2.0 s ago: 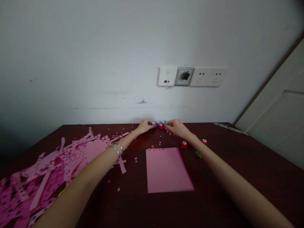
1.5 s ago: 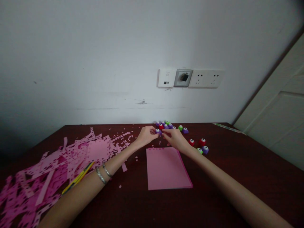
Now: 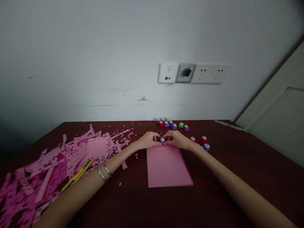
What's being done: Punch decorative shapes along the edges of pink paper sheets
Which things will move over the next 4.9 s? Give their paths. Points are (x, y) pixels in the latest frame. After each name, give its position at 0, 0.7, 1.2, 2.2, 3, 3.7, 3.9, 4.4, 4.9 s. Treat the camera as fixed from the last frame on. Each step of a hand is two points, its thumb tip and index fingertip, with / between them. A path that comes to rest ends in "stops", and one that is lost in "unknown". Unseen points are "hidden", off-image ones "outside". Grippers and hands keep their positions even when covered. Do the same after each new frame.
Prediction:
light pink paper sheet: (167, 165) (167, 165) (167, 165) (159, 166) (159, 163) (158, 159) stops
left hand: (162, 144)/(162, 139) (150, 154)/(147, 147) (149, 149)/(147, 148) (144, 146)/(140, 147) (144, 145)/(140, 146) (145, 143)/(140, 144) (145, 143)/(140, 144) (145, 143)/(140, 144) (150, 132)/(142, 136)
right hand: (165, 142)/(162, 140) (173, 148)/(172, 146) (173, 148)/(174, 146) (171, 146)/(170, 148) (172, 144)/(170, 146) (171, 142)/(169, 144) (171, 141)/(169, 143) (170, 141)/(169, 143) (165, 134)/(171, 140)

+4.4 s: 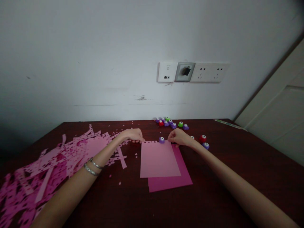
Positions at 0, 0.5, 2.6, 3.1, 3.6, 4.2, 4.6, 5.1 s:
purple craft punch: (162, 140) (162, 140) (162, 140) (163, 136) (192, 125) (205, 132) stops
left hand: (145, 142)/(139, 143) (149, 131)/(142, 136) (172, 192)/(170, 160) (169, 187)/(170, 163) (168, 160)/(171, 150) (157, 126)/(157, 124) (156, 121)/(157, 121) (157, 122)/(158, 120)
right hand: (170, 140)/(169, 142) (165, 133)/(171, 139) (164, 142)/(163, 141) (165, 138)/(165, 137) (191, 127)/(191, 127) (204, 134)/(205, 133) (200, 128)/(201, 128) (194, 128)/(194, 128)

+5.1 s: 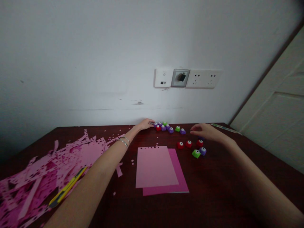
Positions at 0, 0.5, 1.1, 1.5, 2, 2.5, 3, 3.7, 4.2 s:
purple craft punch: (153, 124) (154, 123) (158, 128) (157, 136) (159, 142) stops
left hand: (154, 127)/(155, 124) (154, 125)/(154, 124) (156, 131)/(157, 128) (156, 138)/(157, 135) (158, 145)/(159, 142) (157, 144)/(157, 140) (144, 152)/(142, 149) (144, 151)/(144, 147) (144, 148)/(140, 149)
right hand: (191, 133)/(191, 133) (188, 134)/(188, 134) (163, 130)/(163, 128) (159, 138)/(159, 138) (161, 145)/(160, 143) (164, 143)/(163, 141) (165, 149)/(166, 148) stops

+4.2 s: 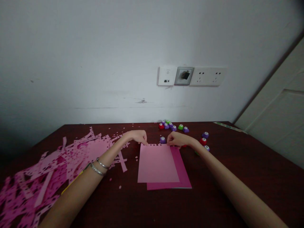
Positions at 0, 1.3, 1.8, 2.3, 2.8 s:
light pink paper sheet: (157, 162) (157, 159) (155, 157) stops
left hand: (147, 145)/(144, 146) (148, 143)/(142, 142) (147, 141)/(143, 142) (151, 134)/(144, 137) (167, 138)/(159, 142)
right hand: (169, 144)/(169, 147) (169, 142)/(170, 145) (167, 140)/(170, 143) (165, 132)/(171, 138) (161, 138)/(169, 143)

